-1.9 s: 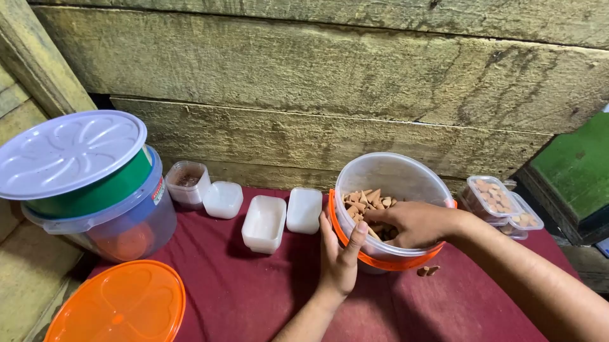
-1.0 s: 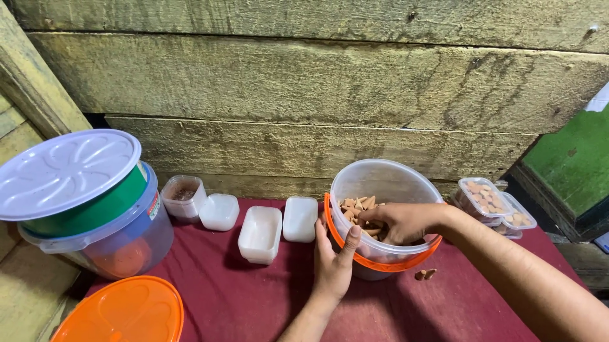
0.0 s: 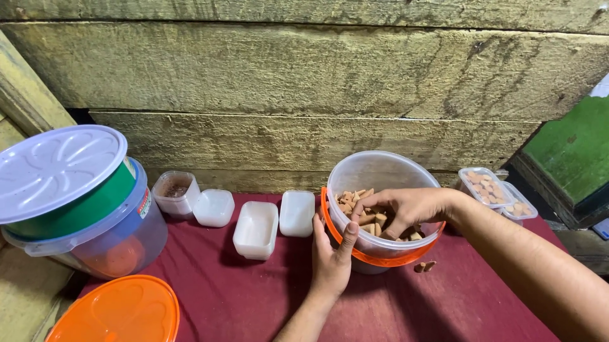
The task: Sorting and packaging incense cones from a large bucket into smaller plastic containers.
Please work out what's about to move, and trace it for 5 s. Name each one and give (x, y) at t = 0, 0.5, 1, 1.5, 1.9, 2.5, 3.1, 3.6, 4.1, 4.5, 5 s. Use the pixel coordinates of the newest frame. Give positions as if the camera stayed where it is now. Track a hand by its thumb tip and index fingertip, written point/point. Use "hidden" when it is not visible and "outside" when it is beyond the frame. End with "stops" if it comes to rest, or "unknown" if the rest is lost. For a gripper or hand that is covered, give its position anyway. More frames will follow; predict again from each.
handful of brown incense cones: (376, 217) (378, 209) (424, 205) (399, 297) (413, 303) (414, 311) stops
left hand: (353, 223)/(331, 195) (354, 224)/(332, 199) (354, 224)/(335, 200) (353, 230)/(330, 204) (355, 231)/(332, 203) (352, 232)/(328, 206) (349, 234)/(315, 218) (349, 233)/(319, 210) (353, 233)/(328, 203) stops
right hand: (390, 238)/(355, 229) (374, 231)/(362, 217) (410, 230)/(400, 212) (405, 307)/(392, 291) (401, 314)/(397, 297) (439, 297)/(437, 259) (383, 246)/(343, 188) (372, 239)/(338, 200) (369, 241)/(353, 217) (371, 237)/(354, 220) (372, 232)/(348, 211)

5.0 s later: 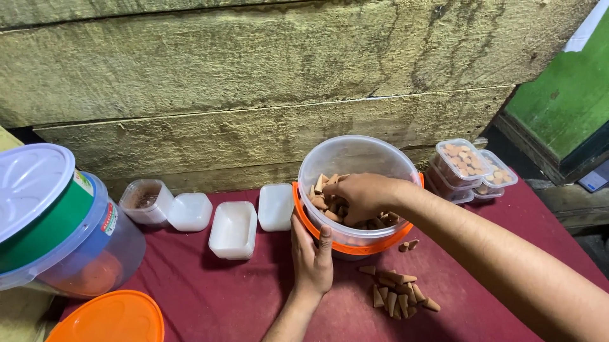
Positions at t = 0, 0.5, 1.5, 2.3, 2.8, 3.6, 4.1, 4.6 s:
handful of brown incense cones: hidden hidden (338, 206) (355, 183) (369, 177) (399, 285) stops
left hand: (325, 227)/(300, 194) (323, 226)/(297, 196) (329, 231)/(300, 194) (328, 231)/(302, 197) (313, 231)/(291, 199) (325, 231)/(300, 200) (335, 235)/(305, 206) (360, 253)/(309, 209)
right hand: (350, 220)/(326, 200) (345, 221)/(317, 202) (352, 222)/(331, 221) (357, 209)/(342, 195) (360, 209)/(349, 193) (399, 312)/(387, 291) (401, 302)/(391, 279) outside

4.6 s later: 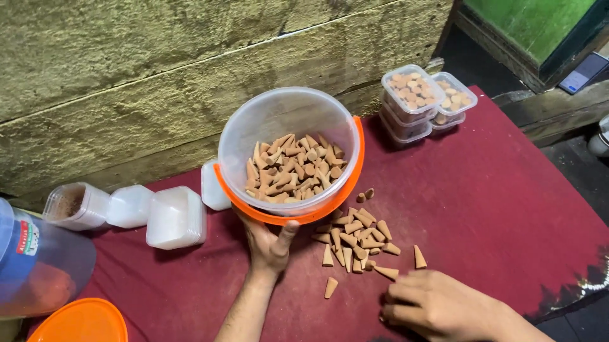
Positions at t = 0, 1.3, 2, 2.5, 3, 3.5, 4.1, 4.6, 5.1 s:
clear bucket with orange handle: (289, 157) (290, 144) stops
small clear plastic container: (174, 218) (174, 218) (174, 218) (175, 217) (176, 215) (156, 210) (257, 234) (326, 257) (337, 246)
brown incense cone: hidden hidden hidden hidden hidden hidden hidden (357, 220) (376, 214)
left hand: (295, 223)/(241, 183) (315, 202)/(262, 166) (225, 210)/(214, 183) (189, 199)/(142, 201) (191, 201)/(154, 199) (179, 205)/(140, 201) (278, 267)/(240, 230) (351, 283)/(320, 253) (349, 267)/(338, 234)
right hand: (391, 318)/(386, 314) (350, 197)/(366, 133) (371, 204)/(361, 188) (371, 206)/(361, 194) (372, 205)/(362, 191) (372, 202)/(362, 183) (366, 234)/(354, 225) (369, 224)/(359, 214) (384, 218)/(386, 210)

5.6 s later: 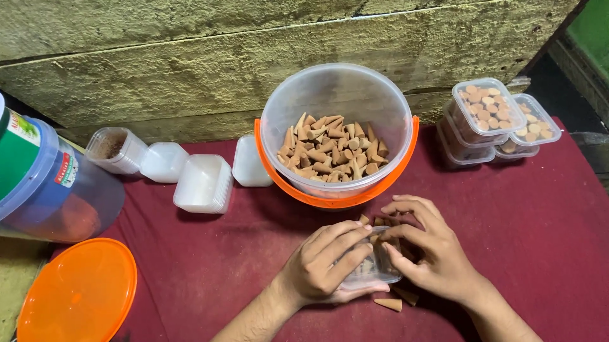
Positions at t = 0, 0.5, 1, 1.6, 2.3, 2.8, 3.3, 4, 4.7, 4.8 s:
small clear plastic container: (366, 257) (362, 249) (351, 241) (364, 253) (365, 255) (356, 248) (359, 249) (376, 268) stops
brown incense cone: (377, 239) (370, 233) (365, 227) (372, 239) (374, 240) (365, 232) (369, 233) hidden hidden hidden
brown incense cone: hidden hidden hidden (389, 253) (379, 260) (369, 250) (372, 251) (380, 261) (387, 271) (387, 267)
brown incense cone: hidden hidden hidden hidden hidden hidden (400, 237) (377, 254) (377, 254) (378, 249)
left hand: (392, 288)/(369, 247) (385, 282)/(361, 233) (375, 273)/(347, 243) (388, 288)/(361, 240) (388, 290)/(357, 241) (378, 280)/(344, 237) (382, 284)/(349, 240) (401, 305)/(370, 244) (400, 306)/(369, 244) (397, 307)/(365, 240)
right hand: (384, 245)/(382, 239) (400, 226)/(398, 219) (399, 234)/(394, 218) (402, 261)/(397, 251) (388, 257)/(389, 250) (389, 238)/(388, 221) (395, 243)/(386, 230) (387, 268)/(382, 257) (387, 259)/(385, 249) (404, 245)/(401, 239)

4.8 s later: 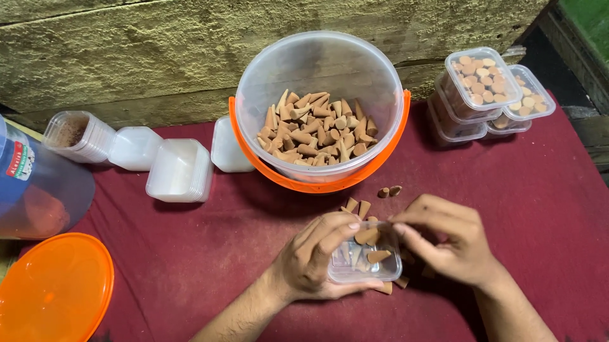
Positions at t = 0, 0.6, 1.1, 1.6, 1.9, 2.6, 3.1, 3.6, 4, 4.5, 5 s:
small clear plastic container: (364, 253) (343, 230) (353, 237) (359, 246) (360, 246) (344, 230) (347, 224) (351, 221) stops
brown incense cone: (379, 256) (361, 235) (368, 242) (371, 247) (373, 250) hidden hidden hidden hidden hidden hidden
brown incense cone: (368, 237) (358, 216) (365, 225) hidden hidden hidden hidden hidden hidden hidden hidden
brown incense cone: hidden (386, 232) (400, 227) (365, 245) (361, 243) hidden hidden hidden hidden hidden hidden
left hand: (389, 295)/(355, 228) (368, 262)/(328, 211) (376, 273)/(341, 218) (383, 277)/(356, 227) (382, 279)/(355, 228) (369, 259)/(354, 223) (357, 244)/(367, 211) (357, 240)/(364, 207) (356, 237)/(365, 207) (353, 238)/(367, 207) (352, 241)/(364, 207)
right hand: (395, 230)/(392, 224) (385, 237)/(384, 232) (413, 234)/(416, 225) (375, 248)/(373, 247) (386, 240)/(380, 235) (397, 204)/(390, 177) (394, 204)/(385, 189) (394, 205)/(379, 187) (394, 206)/(379, 185) (395, 204)/(380, 185) (405, 198)/(401, 182)

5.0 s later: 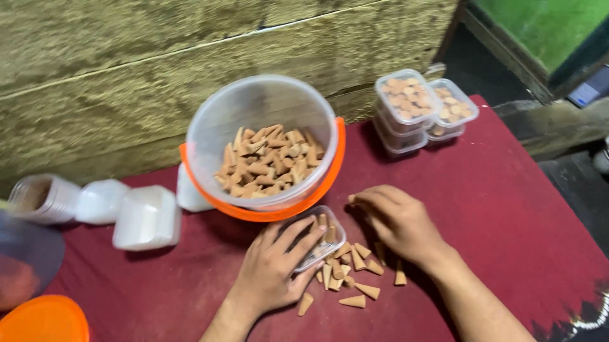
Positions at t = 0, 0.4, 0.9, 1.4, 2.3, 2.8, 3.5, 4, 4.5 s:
small clear plastic container: (311, 238) (314, 242) (313, 244) (313, 245) (317, 244) (318, 244) (312, 248) (282, 271) (255, 291)
brown incense cone: (355, 203) (338, 236) (330, 248) (329, 252) (333, 250) (333, 250) (326, 254) hidden hidden
left hand: (318, 260)/(323, 226) (316, 268)/(318, 229) (322, 268)/(316, 230) (321, 264)/(317, 229) (325, 267)/(317, 228) (324, 266)/(317, 229) (316, 270)/(311, 230) (292, 299)/(276, 282) (268, 314)/(256, 307)
right hand: (362, 211)/(356, 197) (353, 241)/(348, 231) (348, 253)/(334, 244) (346, 253)/(333, 242) (352, 249)/(343, 241) (344, 242)/(342, 240) (359, 214)/(355, 208) (345, 234)/(340, 225) (352, 230)/(342, 221)

